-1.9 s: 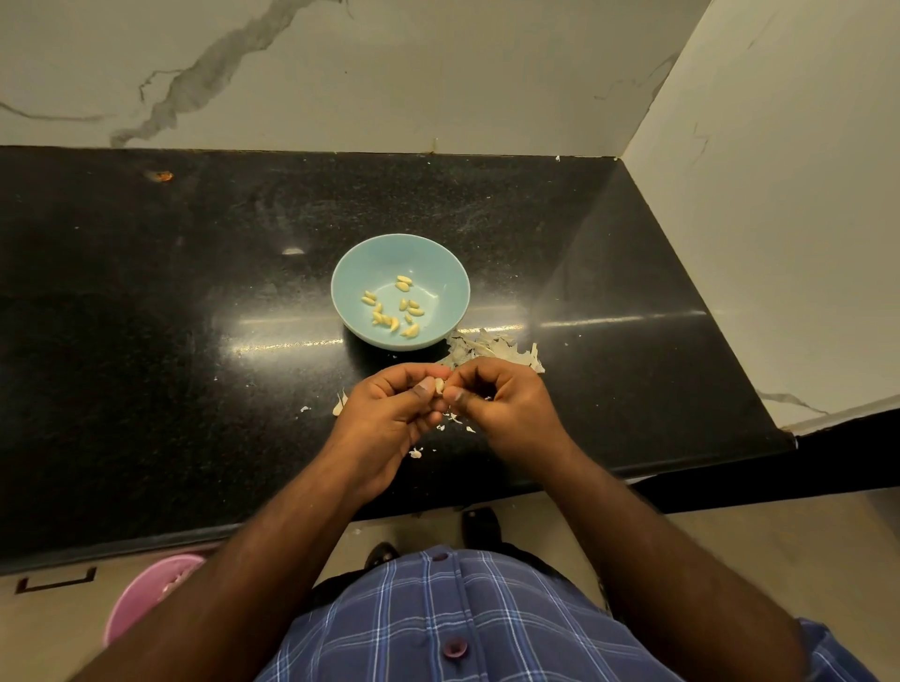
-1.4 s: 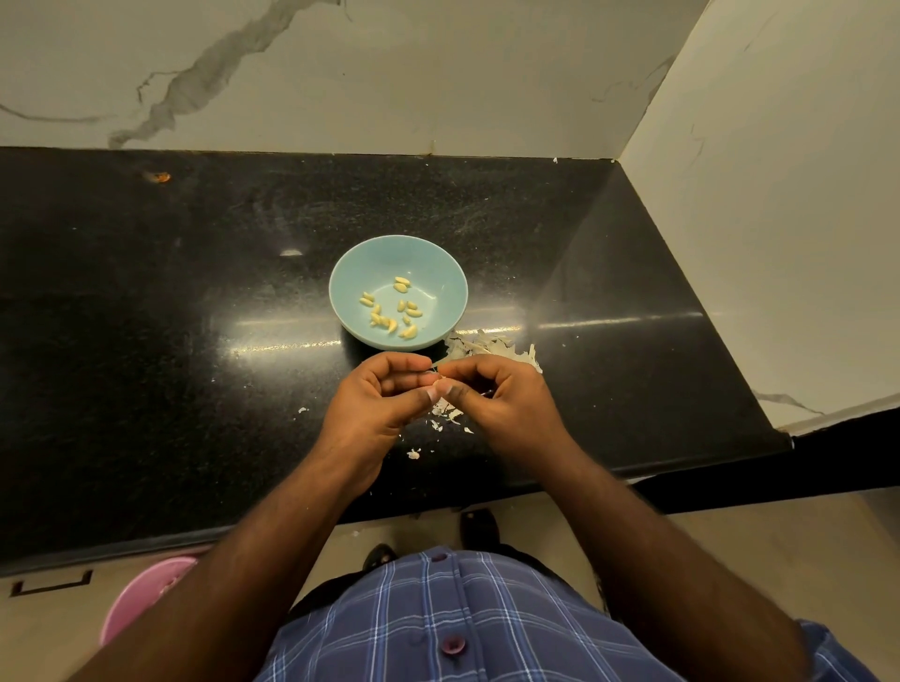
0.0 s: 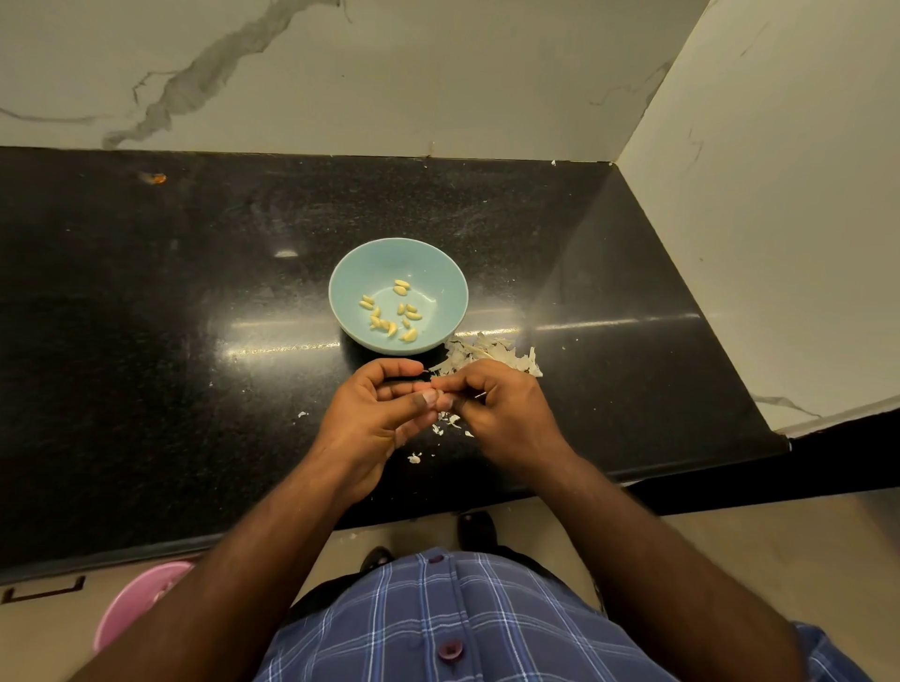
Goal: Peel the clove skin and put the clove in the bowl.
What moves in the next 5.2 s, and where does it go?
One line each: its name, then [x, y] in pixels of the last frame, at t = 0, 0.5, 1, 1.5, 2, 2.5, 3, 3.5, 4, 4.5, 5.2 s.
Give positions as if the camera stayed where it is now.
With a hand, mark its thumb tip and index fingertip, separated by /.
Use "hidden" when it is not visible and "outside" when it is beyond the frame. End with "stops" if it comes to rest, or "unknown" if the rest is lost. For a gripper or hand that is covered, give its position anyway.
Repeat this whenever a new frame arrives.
right hand: [443, 396]/[435, 384] [439, 393]/[438, 375] [440, 386]/[439, 364] [443, 386]/[442, 367] [457, 378]/[444, 369] [448, 387]/[442, 366] [444, 383]/[442, 372] [446, 382]/[446, 369] [441, 384]/[445, 371] [446, 381]/[446, 367] [459, 377]/[455, 361]

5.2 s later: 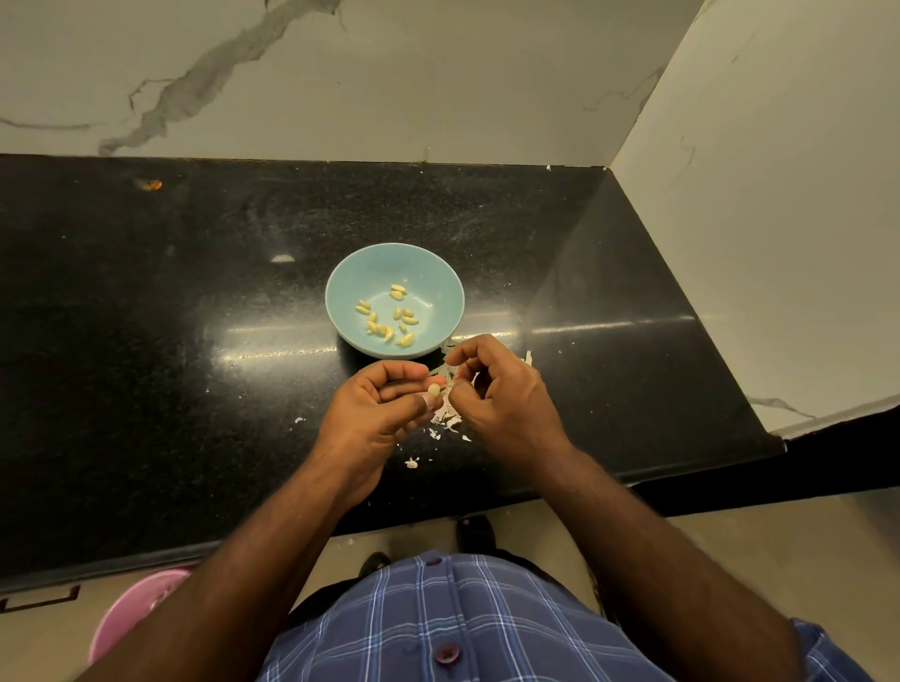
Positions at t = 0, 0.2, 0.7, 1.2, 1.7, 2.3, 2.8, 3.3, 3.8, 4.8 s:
right hand: [455, 382]/[451, 365] [470, 380]/[456, 369] [485, 377]/[469, 364] [451, 383]/[447, 384] [443, 399]/[433, 373] [461, 381]/[451, 356] [439, 399]/[440, 354] [458, 376]/[446, 360] [440, 397]/[436, 375] [443, 397]/[445, 383]

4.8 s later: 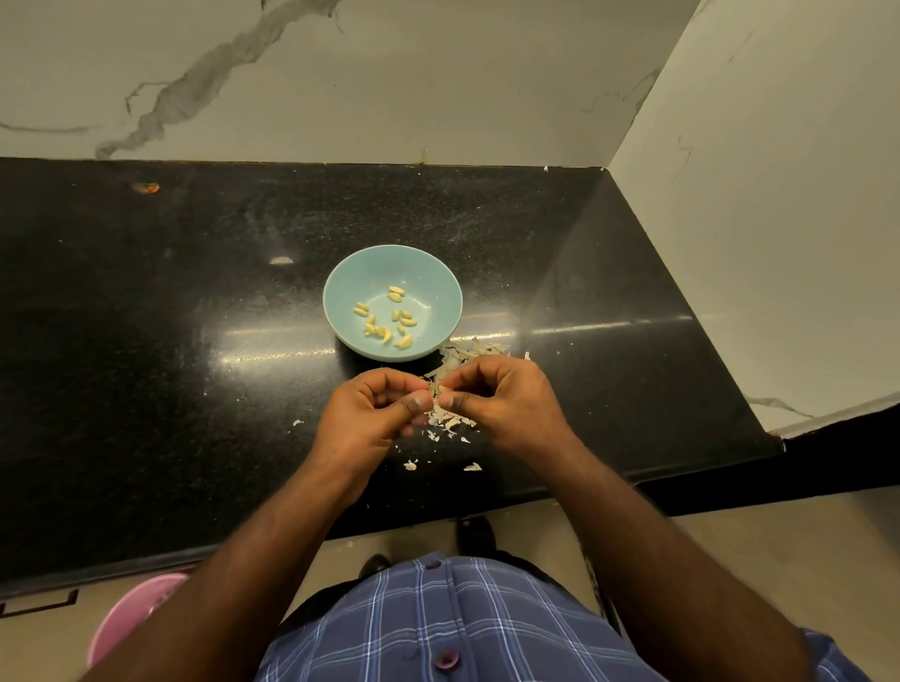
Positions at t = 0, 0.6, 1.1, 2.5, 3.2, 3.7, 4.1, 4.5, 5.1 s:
plump garlic clove: [437, 392] [440, 390] [424, 379] [420, 373] [440, 352] [384, 346] stops
slender garlic clove: hidden hidden hidden hidden hidden [361, 435] [361, 435] [361, 435] [343, 452]
left hand: [428, 400]/[425, 390] [441, 397]/[441, 384] [417, 385]/[423, 382] [408, 374]/[420, 381] [385, 378]/[401, 378] [365, 394]/[378, 387] [372, 407]/[383, 403] [331, 408]/[339, 394] [352, 450]/[347, 437]
right hand: [441, 399]/[443, 385] [450, 388]/[445, 384] [467, 375]/[453, 364] [447, 379]/[436, 361] [447, 360]/[446, 348] [436, 312]/[428, 309] [451, 402]/[448, 431] [410, 441]/[405, 436] [412, 402]/[409, 415]

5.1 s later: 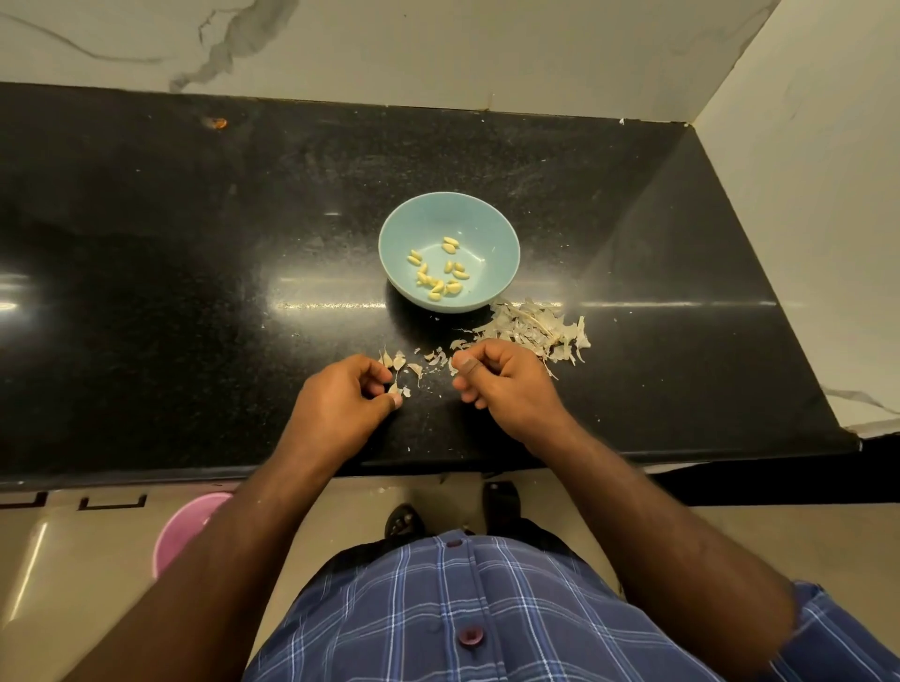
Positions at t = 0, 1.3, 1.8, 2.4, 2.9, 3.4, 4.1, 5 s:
slender garlic clove: [394, 389] [480, 331] [481, 330] [490, 325] [486, 332] stops
left hand: [398, 395]/[393, 382] [470, 336]/[476, 342] [466, 337]/[480, 328] [473, 340]/[482, 324] [473, 346]/[483, 333] [468, 336]/[465, 323] [467, 334]/[476, 338] [471, 343]/[473, 328]
right hand: [460, 354]/[456, 367] [480, 339]/[481, 338] [480, 345]/[478, 347] [487, 340]/[494, 318] [485, 342]/[485, 321] [480, 330]/[480, 326] [495, 338]/[485, 335] [483, 348]/[479, 347]

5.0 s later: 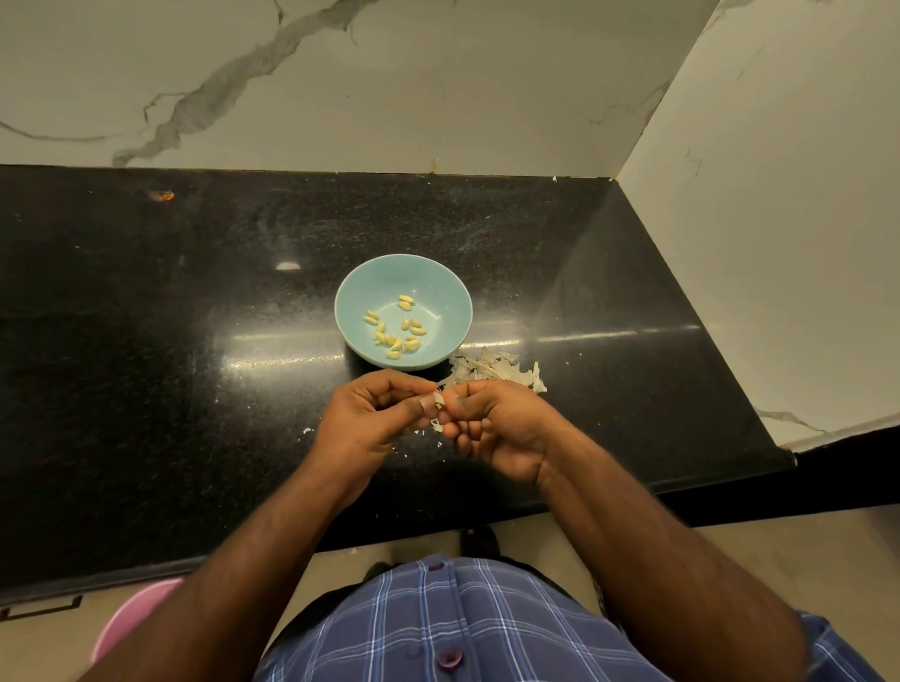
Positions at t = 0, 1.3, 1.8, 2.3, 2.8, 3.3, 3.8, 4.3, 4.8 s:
right hand: [444, 406]/[439, 406] [443, 392]/[439, 381] [442, 394]/[441, 401] [444, 402]/[443, 397] [454, 393]/[451, 391] [444, 414]/[443, 410] [448, 397]/[442, 397] [452, 397]/[447, 396] [447, 401]/[449, 403]

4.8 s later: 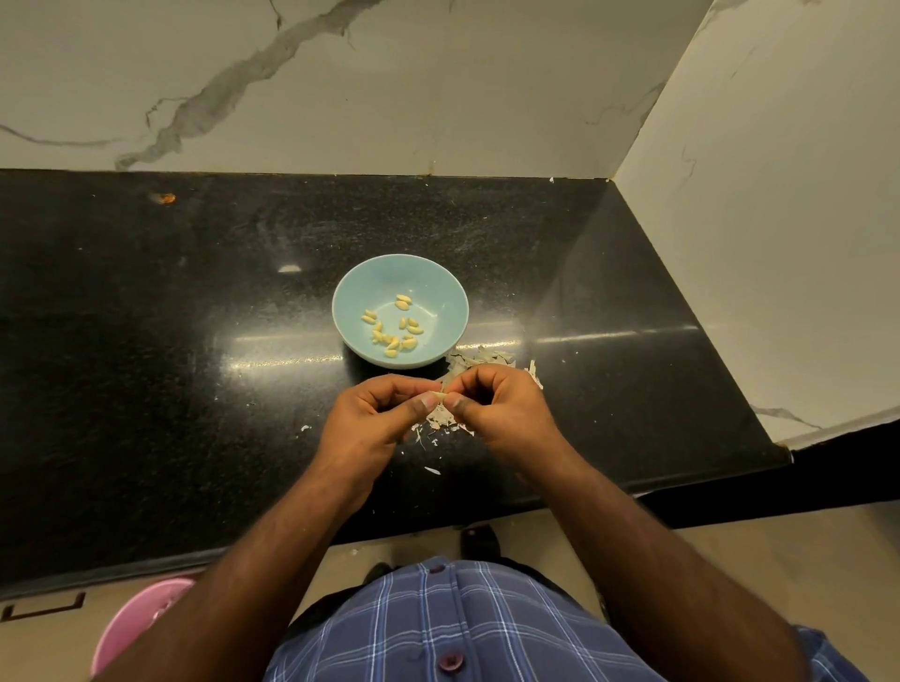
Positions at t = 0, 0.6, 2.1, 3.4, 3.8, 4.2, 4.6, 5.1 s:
slender garlic clove: [440, 397] [435, 402] [452, 370] [417, 348] stops
small unpeeled garlic clove: hidden hidden hidden [381, 415] [417, 404] [436, 404] stops
left hand: [433, 399]/[440, 388] [424, 406]/[435, 392] [428, 411]/[427, 408] [376, 416]/[377, 400] [410, 402]/[418, 408] [431, 400]/[435, 395] [423, 402]/[439, 391] [431, 400]/[437, 389]
right hand: [442, 398]/[444, 399] [445, 407]/[442, 406] [452, 376]/[451, 360] [393, 403]/[396, 403] [424, 401]/[423, 401] [443, 400]/[444, 406] [444, 409]/[439, 406] [439, 403]/[435, 404]

